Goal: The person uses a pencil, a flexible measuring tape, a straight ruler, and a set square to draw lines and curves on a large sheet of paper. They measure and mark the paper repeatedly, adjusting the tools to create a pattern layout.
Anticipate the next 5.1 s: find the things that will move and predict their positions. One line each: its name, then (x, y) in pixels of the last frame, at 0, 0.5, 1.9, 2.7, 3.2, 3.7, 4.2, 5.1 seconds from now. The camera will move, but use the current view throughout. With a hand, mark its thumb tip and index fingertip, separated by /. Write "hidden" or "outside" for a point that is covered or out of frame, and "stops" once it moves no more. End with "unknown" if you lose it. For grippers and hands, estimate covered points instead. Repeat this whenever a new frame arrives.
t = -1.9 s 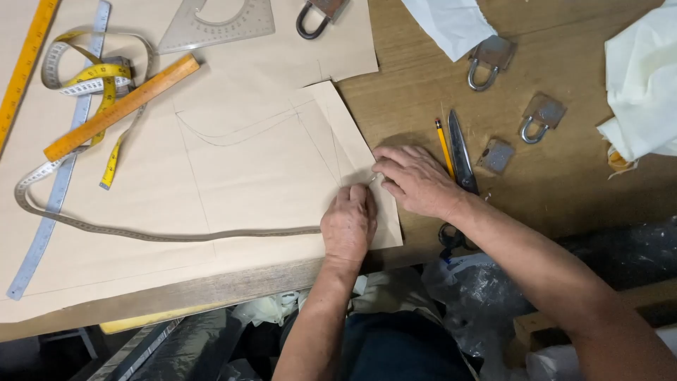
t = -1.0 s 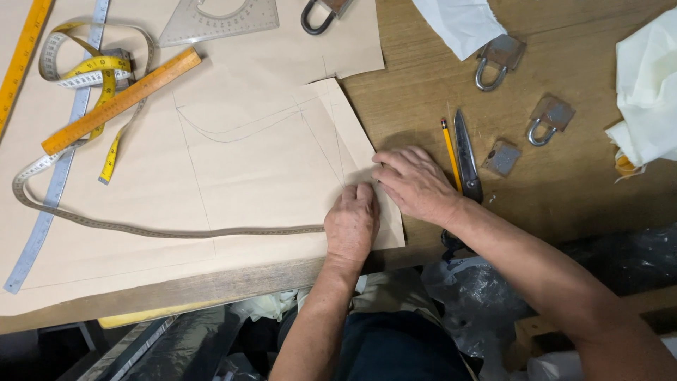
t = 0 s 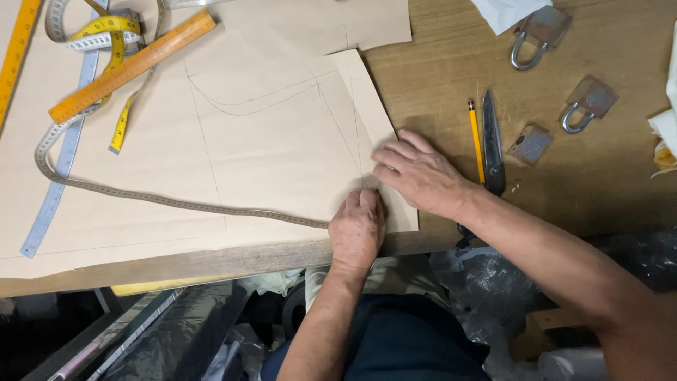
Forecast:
yellow and white measuring tape: (116, 192) (128, 194) (143, 188) (116, 196) (115, 197) (111, 197) (110, 197) (120, 204)
left hand: (375, 197)/(372, 208) (378, 205)/(374, 218) (379, 236)/(376, 239) (342, 192)/(338, 194) (340, 190)/(337, 195) (339, 188)/(337, 194) (321, 204)/(318, 206) (317, 234)/(316, 234)
right hand: (384, 176)/(378, 170) (383, 179)/(388, 178) (379, 187)/(386, 188) (370, 176)/(372, 172) stops

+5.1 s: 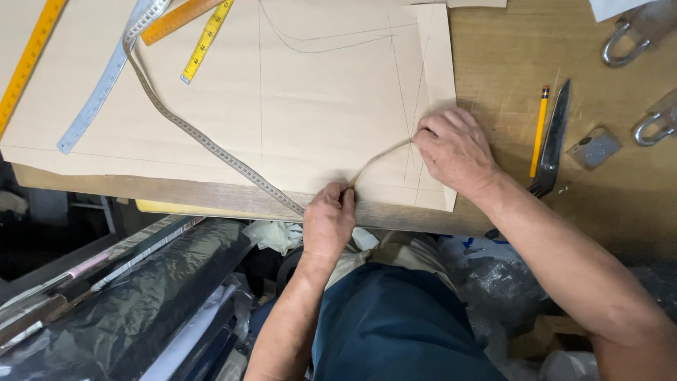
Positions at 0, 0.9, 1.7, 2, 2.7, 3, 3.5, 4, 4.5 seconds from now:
yellow pencil: (540, 132) (540, 132) (540, 132) (540, 132) (546, 111) (531, 125) (440, 149) (383, 215) (394, 210)
right hand: (420, 141)/(424, 145) (416, 141)/(426, 146) (415, 141)/(424, 145) (417, 141)/(424, 144) (520, 141)/(541, 142) (521, 147)/(531, 149) (419, 154)/(411, 161) (367, 201)/(361, 190) (370, 197)/(364, 194)

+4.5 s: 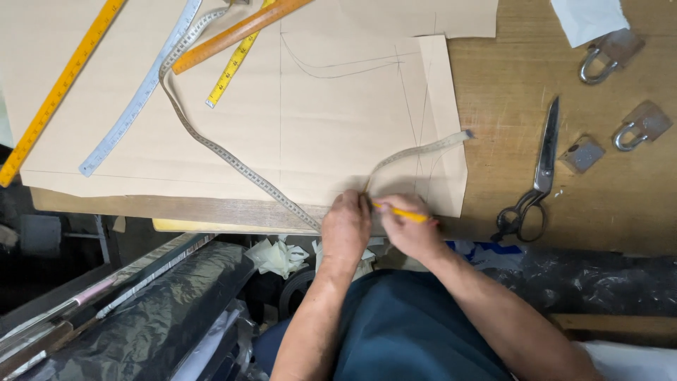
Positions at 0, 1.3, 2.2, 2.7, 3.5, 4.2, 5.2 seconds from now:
yellow and white measuring tape: (197, 135) (190, 29) stops
yellow pencil: (406, 215) (327, 236) (411, 204) (411, 194) (404, 196) (394, 200) (386, 200)
short orange ruler: (249, 25) (247, 21) (366, 150) (377, 153) (378, 155) (373, 158) (365, 168)
left hand: (363, 197)/(359, 207) (227, 46)/(216, 26) (348, 161)/(387, 141) (356, 162)/(398, 146) (358, 163)/(398, 149) (351, 167)/(392, 151) (344, 180)/(381, 158)
right hand: (383, 204)/(376, 202) (330, 221)/(339, 205) (405, 187)/(414, 175) (407, 181)/(418, 167) (402, 184)/(410, 168) (391, 187)/(398, 171) (383, 192)/(390, 174)

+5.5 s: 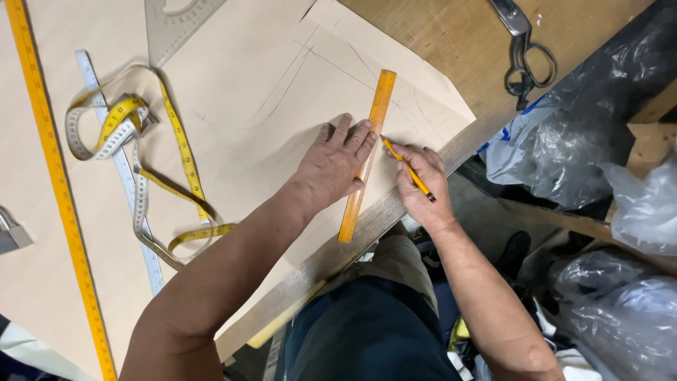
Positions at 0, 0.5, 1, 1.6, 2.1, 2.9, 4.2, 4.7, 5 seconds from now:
yellow and white measuring tape: (141, 175) (141, 175) (141, 175) (141, 175) (141, 175) (141, 175) (141, 175) (154, 181) (159, 179)
yellow pencil: (408, 169) (409, 173) (413, 176) (417, 177) (419, 182) (456, 229) (482, 41) stops
short orange ruler: (367, 157) (372, 160) (378, 167) (384, 171) (389, 177) (391, 184) (446, 1) stops
left hand: (360, 183)/(371, 138) (362, 189)/(370, 144) (372, 198)/(373, 153) (383, 205)/(376, 161) (395, 212)/(379, 171) (408, 215)/(383, 175) (327, 313)/(311, 301) (233, 216)/(197, 212) (179, 238)/(182, 235)
right hand: (399, 163)/(390, 146) (399, 168)/(389, 152) (402, 170)/(388, 156) (405, 172)/(390, 162) (407, 177)/(392, 171) (440, 229)/(431, 226) (516, 42)/(523, 44) (389, 251)/(389, 240) (330, 288)/(332, 276)

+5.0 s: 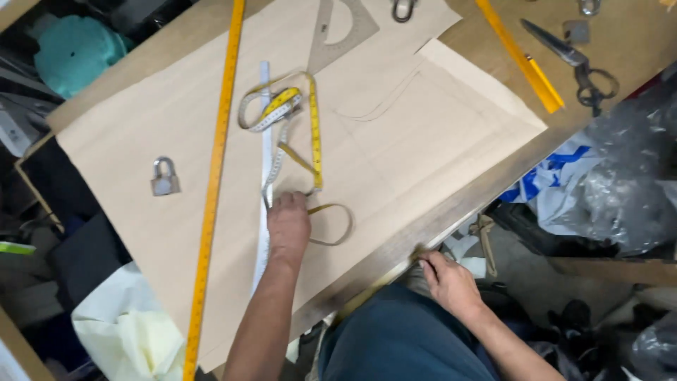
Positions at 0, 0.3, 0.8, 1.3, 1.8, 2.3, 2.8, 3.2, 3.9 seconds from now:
yellow and white measuring tape: (275, 167) (265, 178) (276, 208) (197, 185) (272, 175) (321, 157) (326, 155) (323, 151) (308, 176)
left hand: (296, 204)/(298, 202) (320, 238)/(320, 234) (198, 234)/(205, 228) (371, 221)/(361, 194) (422, 193)/(412, 200) (452, 172)/(441, 180) (454, 172)/(442, 180) (454, 171)/(444, 181) (395, 213)/(389, 221)
right hand: (421, 262)/(420, 255) (350, 222)/(349, 219) (392, 171)/(382, 165) (382, 205)/(373, 196) (503, 159)/(505, 148) (489, 166)/(496, 141) stops

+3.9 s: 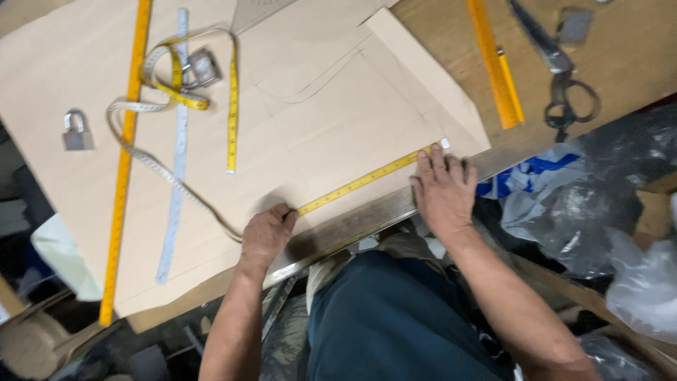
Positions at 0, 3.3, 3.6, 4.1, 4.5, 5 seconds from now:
yellow and white measuring tape: (169, 176) hidden (169, 162) (178, 187) (185, 203) (220, 254)
yellow pencil: (511, 86) hidden hidden (319, 234) (308, 237) (335, 227)

